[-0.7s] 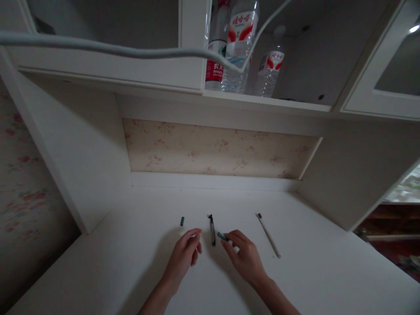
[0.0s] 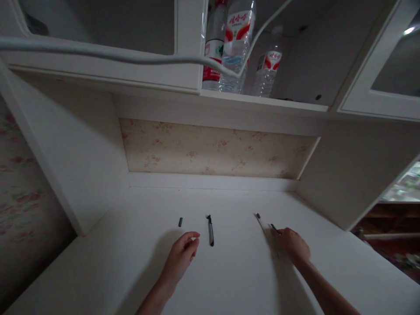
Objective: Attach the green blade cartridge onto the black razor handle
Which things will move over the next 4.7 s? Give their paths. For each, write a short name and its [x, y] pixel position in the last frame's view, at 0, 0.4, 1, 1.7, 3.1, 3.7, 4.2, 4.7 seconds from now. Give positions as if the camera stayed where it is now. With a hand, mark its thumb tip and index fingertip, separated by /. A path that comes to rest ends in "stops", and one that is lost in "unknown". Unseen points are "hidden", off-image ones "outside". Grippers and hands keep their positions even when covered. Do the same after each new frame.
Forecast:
black razor handle: [211, 231] [211, 231] [211, 231] [212, 227] [215, 257] [210, 266] stops
green blade cartridge: [180, 222] [180, 222] [180, 222] [185, 219] [195, 231] [197, 234] [200, 237] [203, 239]
left hand: [200, 238]/[200, 236] [198, 237]/[198, 235] [177, 228]/[182, 217] [187, 221]/[192, 216] [190, 235]/[192, 228] [192, 239]/[194, 230] [194, 245]/[199, 234] [199, 246]/[202, 235]
right hand: [273, 230]/[275, 235] [273, 230]/[274, 233] [230, 237]/[226, 239] [211, 226]/[210, 226] [212, 241]/[211, 255] [206, 249]/[201, 262] [210, 247]/[205, 260] [209, 247]/[207, 263]

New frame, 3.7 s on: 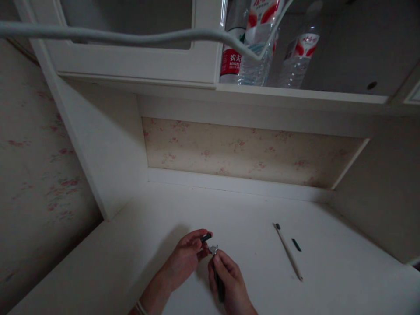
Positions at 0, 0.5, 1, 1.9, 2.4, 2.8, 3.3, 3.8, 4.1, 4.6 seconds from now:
black razor handle: [219, 275] [221, 273] [220, 273] [220, 272] [221, 271] [222, 272] [226, 281] [223, 275] [223, 267] [216, 269]
green blade cartridge: [206, 237] [209, 241] [213, 244] [212, 247] [212, 249] [212, 250] [211, 253] [211, 245] [210, 242] [211, 241]
left hand: [201, 242]/[204, 232] [203, 248]/[209, 237] [208, 250]/[212, 239] [209, 254]/[213, 240] [208, 258]/[212, 245] [209, 259]/[214, 249] [211, 262]/[216, 255] [208, 251]/[211, 240] [207, 244]/[210, 237] [210, 246]/[213, 244]
right hand: [215, 255]/[209, 267] [220, 253]/[214, 266] [218, 253]/[216, 270] [218, 252]/[217, 270] [217, 251]/[217, 271] [217, 252]/[216, 271] [217, 254]/[210, 269] [217, 252]/[210, 264] [215, 253]/[208, 252] [214, 254]/[203, 255]

